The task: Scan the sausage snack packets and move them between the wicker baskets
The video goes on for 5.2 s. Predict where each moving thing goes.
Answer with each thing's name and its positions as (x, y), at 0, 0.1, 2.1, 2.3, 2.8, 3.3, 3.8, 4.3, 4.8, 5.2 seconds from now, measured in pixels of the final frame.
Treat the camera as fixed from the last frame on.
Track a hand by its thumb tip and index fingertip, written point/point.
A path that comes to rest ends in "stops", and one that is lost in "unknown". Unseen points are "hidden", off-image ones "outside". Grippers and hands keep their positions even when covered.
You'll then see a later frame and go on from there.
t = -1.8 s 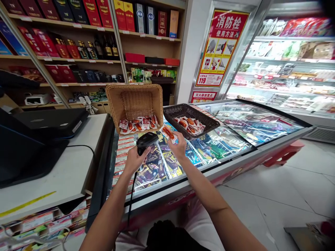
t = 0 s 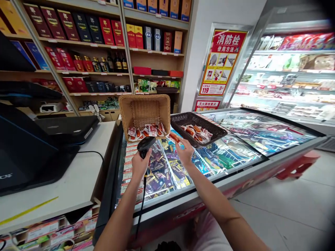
black handheld barcode scanner: (146, 145) (149, 145) (121, 147) (124, 146) (148, 146) (148, 145) (148, 145) (145, 145) stops
sausage snack packet: hidden hidden hidden (148, 131) (169, 135) (168, 136) (179, 131) hidden hidden hidden
left hand: (151, 148)/(148, 155) (154, 150)/(150, 156) (127, 146)/(130, 151) (130, 146)/(132, 151) (153, 150)/(148, 157) (154, 150)/(149, 157) (155, 149)/(149, 156) (151, 149)/(146, 155) stops
right hand: (177, 140)/(176, 137) (180, 139)/(178, 137) (142, 136)/(142, 136) (149, 133)/(147, 134) (178, 136)/(176, 140) (176, 137)/(175, 140) (186, 133)/(184, 135) (212, 134)/(211, 132) (197, 144)/(197, 142) (184, 140)/(183, 140)

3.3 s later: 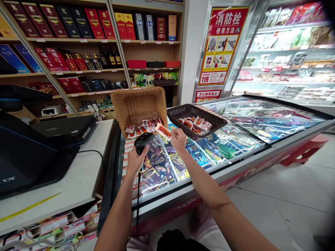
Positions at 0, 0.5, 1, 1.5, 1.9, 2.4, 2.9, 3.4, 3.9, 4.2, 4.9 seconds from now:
black handheld barcode scanner: (143, 142) (142, 141) (140, 141) (138, 141) (137, 141) (122, 143) (123, 143) (127, 143) (149, 144) (154, 145) (154, 144)
sausage snack packet: (164, 131) (174, 125) hidden hidden hidden hidden hidden hidden hidden hidden hidden
sausage snack packet: hidden hidden hidden hidden hidden hidden hidden (153, 124) (172, 135) stops
left hand: (149, 146)/(145, 153) (150, 145)/(144, 153) (146, 145)/(142, 151) (145, 144)/(141, 151) (144, 144)/(141, 150) (129, 142)/(129, 148) (130, 142)/(131, 149) (133, 143)/(133, 149) (154, 149)/(149, 155) (159, 151)/(152, 156) (159, 152)/(152, 156)
right hand: (172, 131)/(171, 134) (182, 126)/(180, 129) (209, 126)/(208, 123) (194, 137)/(195, 134) (181, 133)/(180, 133) (163, 129)/(161, 129) (144, 132)/(146, 129) (154, 129)/(155, 126) (177, 136)/(176, 134) stops

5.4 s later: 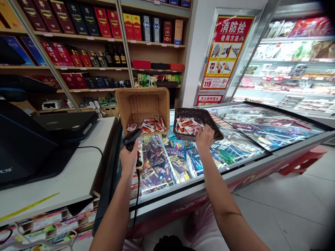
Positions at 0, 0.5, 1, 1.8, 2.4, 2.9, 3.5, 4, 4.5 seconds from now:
black handheld barcode scanner: (132, 139) (131, 139) (129, 139) (151, 142) (149, 142) (110, 141) (116, 142) (118, 141) (125, 140)
sausage snack packet: hidden hidden (159, 125) (173, 136) (192, 127) (206, 134) stops
right hand: (201, 127)/(202, 125) (147, 132)/(150, 129) (159, 131)/(156, 131) (182, 140)/(180, 140) (200, 134)/(199, 133) (168, 134)/(166, 132) (142, 133)/(143, 133) (142, 133)/(143, 133) (155, 133)/(154, 135)

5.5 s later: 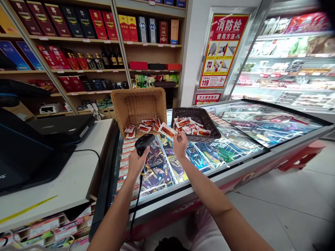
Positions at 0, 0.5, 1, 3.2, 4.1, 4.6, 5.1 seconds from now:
black handheld barcode scanner: (144, 143) (113, 143) (113, 146) (143, 144) (111, 146) (119, 144) (143, 144)
sausage snack packet: (168, 131) (189, 130) hidden hidden hidden hidden hidden
sausage snack packet: hidden hidden hidden (130, 134) (126, 137) (144, 136) (170, 136)
left hand: (149, 147)/(146, 153) (120, 142)/(123, 146) (117, 146)/(122, 148) (149, 147)/(146, 153) (117, 145)/(123, 147) (125, 144)/(127, 149) (148, 147)/(144, 154)
right hand: (178, 134)/(177, 138) (188, 128)/(187, 126) (128, 136)/(129, 131) (194, 130)/(193, 130) (127, 138)/(129, 135) (148, 138)/(145, 134) (171, 139)/(171, 135)

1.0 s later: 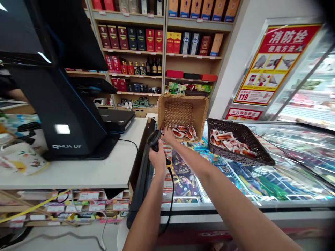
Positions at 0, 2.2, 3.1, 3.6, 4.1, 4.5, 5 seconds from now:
black handheld barcode scanner: (154, 140) (183, 145) (153, 140) (160, 140) (182, 145) (184, 146) (185, 147)
sausage snack packet: hidden (236, 139) (238, 146) stops
sausage snack packet: hidden (172, 132) (162, 135) (183, 138) (211, 144) stops
left hand: (159, 141)/(159, 145) (189, 149)/(182, 155) (159, 140)/(160, 144) (166, 141)/(165, 146) (188, 150)/(180, 155) (190, 151)/(182, 156) (192, 152)/(184, 157)
right hand: (163, 134)/(164, 130) (241, 143)/(238, 144) (161, 136)/(163, 134) (184, 141)/(181, 136) (211, 147)/(209, 144) stops

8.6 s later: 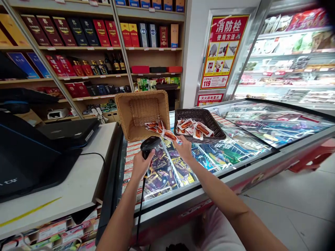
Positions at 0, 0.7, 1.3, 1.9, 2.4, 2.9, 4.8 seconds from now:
black handheld barcode scanner: (149, 146) (158, 144) (135, 140) (136, 141) (143, 141) (146, 140) (130, 141)
sausage snack packet: (171, 137) (194, 122) (214, 129) stops
sausage snack packet: hidden hidden hidden (159, 125) (167, 131) (167, 130) hidden
left hand: (155, 150)/(151, 157) (164, 147)/(158, 154) (141, 140)/(139, 147) (142, 141)/(140, 148) (149, 142)/(146, 148) (152, 142)/(149, 149) (136, 139)/(136, 145)
right hand: (174, 140)/(174, 138) (195, 128)/(197, 128) (172, 124)/(171, 123) (163, 126)/(163, 125) (170, 135)/(168, 137) (171, 138)/(168, 140) (164, 132)/(161, 133)

